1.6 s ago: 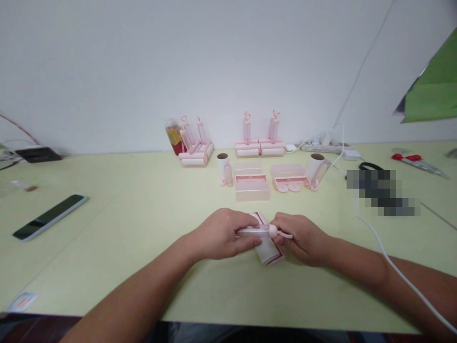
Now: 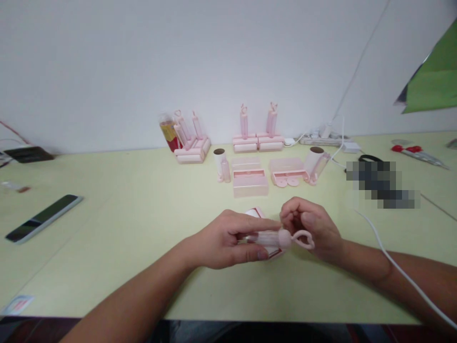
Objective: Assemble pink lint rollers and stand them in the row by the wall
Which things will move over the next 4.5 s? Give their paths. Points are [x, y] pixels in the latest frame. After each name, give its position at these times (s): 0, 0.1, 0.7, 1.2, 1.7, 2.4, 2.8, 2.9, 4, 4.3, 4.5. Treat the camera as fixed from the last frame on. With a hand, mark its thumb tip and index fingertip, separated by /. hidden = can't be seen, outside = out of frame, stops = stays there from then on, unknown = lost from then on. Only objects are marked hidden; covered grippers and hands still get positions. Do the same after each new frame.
clear pink handle tube: [260, 238] [261, 245] [264, 253] [263, 256] [263, 260] [262, 265] [263, 269] [264, 272] [249, 251] [245, 240] [232, 233]
pink handle cap with heart loop: [291, 239] [295, 246] [294, 263] [294, 267] [292, 274] [290, 280] [292, 287] [294, 291] [288, 266] [273, 267] [237, 264]
left hand: [266, 259]/[282, 231] [268, 264]/[286, 235] [270, 275]/[272, 259] [267, 280]/[276, 260] [267, 285]/[275, 267] [263, 300]/[269, 272] [264, 306]/[267, 281] [267, 312]/[270, 287] [243, 263]/[265, 238] [237, 250]/[241, 232] [233, 236]/[236, 226]
right hand: [303, 219]/[284, 222] [296, 220]/[281, 223] [275, 242]/[277, 244] [277, 245]/[276, 247] [274, 248]/[276, 252] [275, 256]/[275, 257] [275, 259]/[278, 265] [276, 263]/[280, 268] [264, 259]/[255, 224] [265, 268]/[251, 228] [276, 248]/[253, 225]

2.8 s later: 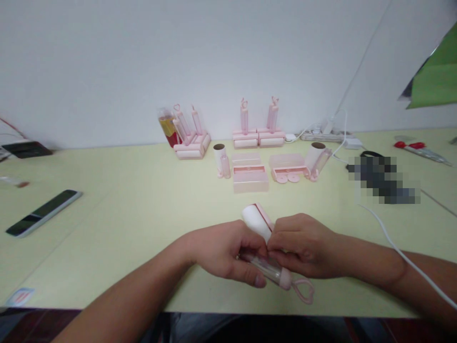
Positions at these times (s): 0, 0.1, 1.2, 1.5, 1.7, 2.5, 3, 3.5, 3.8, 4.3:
clear pink handle tube: [262, 265] [263, 268] [248, 247] [243, 236] [230, 229] [247, 209] [250, 211] [252, 210] [254, 209] [251, 216]
pink handle cap with heart loop: [291, 283] [293, 287] [287, 263] [272, 263] [236, 260] hidden hidden hidden hidden hidden
pink roller head with white roll: [259, 224] [259, 224] [263, 229] [263, 229] [261, 223] [273, 193] [271, 199] [274, 201] stops
left hand: [262, 302]/[265, 277] [265, 308]/[269, 283] [241, 260]/[264, 235] [236, 247]/[240, 229] [232, 232]/[235, 222] [254, 217]/[256, 211] [256, 215]/[262, 211] [255, 209]/[257, 221] [256, 210]/[256, 223] [260, 224]/[254, 223]
right hand: [274, 256]/[277, 261] [274, 259]/[278, 264] [263, 255]/[254, 221] [264, 264]/[251, 224] [275, 244]/[253, 222] [277, 195]/[269, 195] [275, 208]/[265, 197] [277, 213]/[268, 197] stops

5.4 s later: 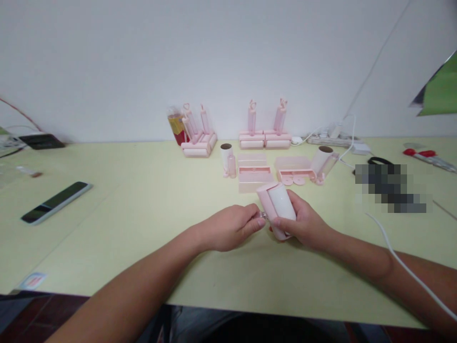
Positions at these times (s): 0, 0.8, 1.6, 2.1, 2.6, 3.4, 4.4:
clear pink handle tube: [258, 217] [259, 217] [259, 225] [253, 213] [246, 204] stops
pink roller head with white roll: [277, 210] [276, 213] [282, 223] [275, 207] [263, 198] [266, 199] [267, 198]
translucent pink roller cover: [255, 183] [255, 183] [255, 183] [287, 191] [286, 184] [280, 191] [278, 194]
left hand: [267, 221]/[256, 228] [269, 224]/[260, 228] [270, 231]/[257, 238] [264, 219]/[253, 225] [254, 205]/[243, 216] [257, 207]/[251, 216] [258, 206]/[254, 214]
right hand: [272, 222]/[272, 199] [273, 221]/[270, 206] [275, 205]/[268, 182] [280, 196]/[279, 178] [288, 186]/[286, 179] [281, 196]/[278, 185] [291, 190]/[286, 180]

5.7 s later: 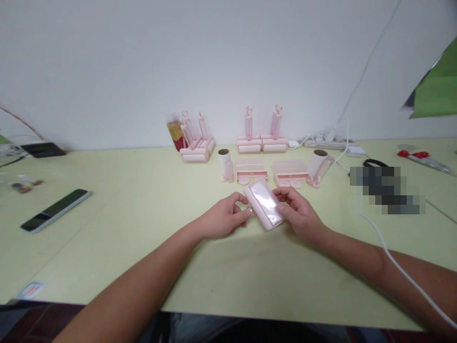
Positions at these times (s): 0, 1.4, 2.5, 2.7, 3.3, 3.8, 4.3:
clear pink handle tube: [245, 212] [197, 174] [211, 135] [210, 130] [212, 126] stops
pink handle cap with heart loop: hidden hidden [211, 121] [208, 117] [210, 113] stops
pink roller head with white roll: [264, 206] [206, 193] [212, 157] [212, 152] [216, 146] [216, 145] [216, 142]
translucent pink roller cover: [267, 204] [209, 197] [214, 161] [213, 155] [217, 149] [217, 148] [217, 144]
left hand: [253, 215]/[249, 210] [205, 182]/[202, 183] [215, 148]/[211, 148] [215, 142]/[211, 142] [214, 136]/[211, 135] stops
right hand: [278, 207]/[274, 196] [266, 224]/[258, 219] stops

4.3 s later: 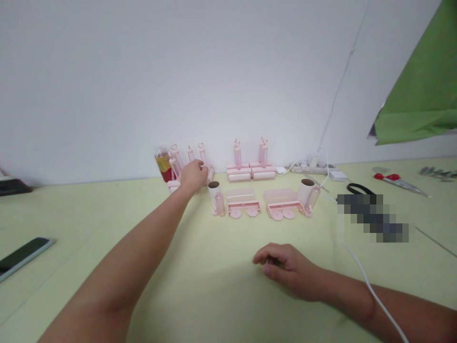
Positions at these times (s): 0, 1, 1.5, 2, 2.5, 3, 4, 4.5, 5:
white lint roll with cardboard core: [216, 195] [216, 195] [216, 195] [216, 195] [216, 195] [216, 195] [212, 195] [254, 235] [274, 234]
left hand: [206, 169]/[204, 166] [259, 252]/[261, 258] [258, 252]/[260, 256] [220, 213]/[218, 201] [219, 213]/[215, 200] [217, 214]/[215, 204] [209, 191]/[208, 189] [251, 230]/[250, 234] [244, 226]/[240, 216]
right hand: [264, 271]/[256, 266] [266, 274]/[258, 271] [266, 274]/[258, 271] [266, 275]/[258, 270] [267, 276]/[259, 271] [266, 276]/[258, 271] [267, 276]/[259, 271] [270, 266]/[261, 236] [268, 249]/[268, 228]

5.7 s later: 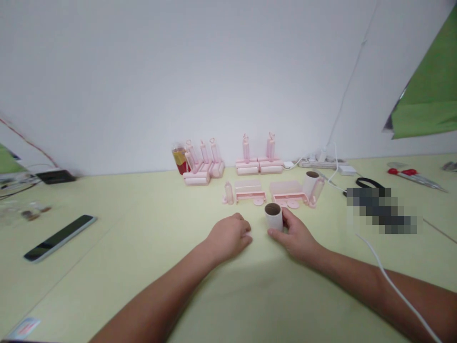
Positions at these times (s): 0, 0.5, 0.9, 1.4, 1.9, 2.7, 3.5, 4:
white lint roll with cardboard core: [274, 218] [273, 220] [272, 225] [273, 228] [273, 228] [273, 229] [274, 227] [277, 226]
round pink end cap: [246, 233] [246, 235] [255, 220] [258, 223] [258, 223] [259, 223] [260, 219] hidden
left hand: [250, 238]/[248, 238] [244, 243]/[250, 235] [254, 230]/[252, 225] [257, 233]/[257, 225] [258, 234]/[258, 225] [260, 234]/[259, 226] [267, 245]/[268, 220] [257, 216]/[257, 204]
right hand: [270, 231]/[270, 217] [270, 232]/[269, 218] [270, 236]/[264, 217] [270, 239]/[262, 218] [270, 238]/[263, 217] [270, 239]/[262, 218] [269, 237]/[265, 214] [272, 225]/[277, 201]

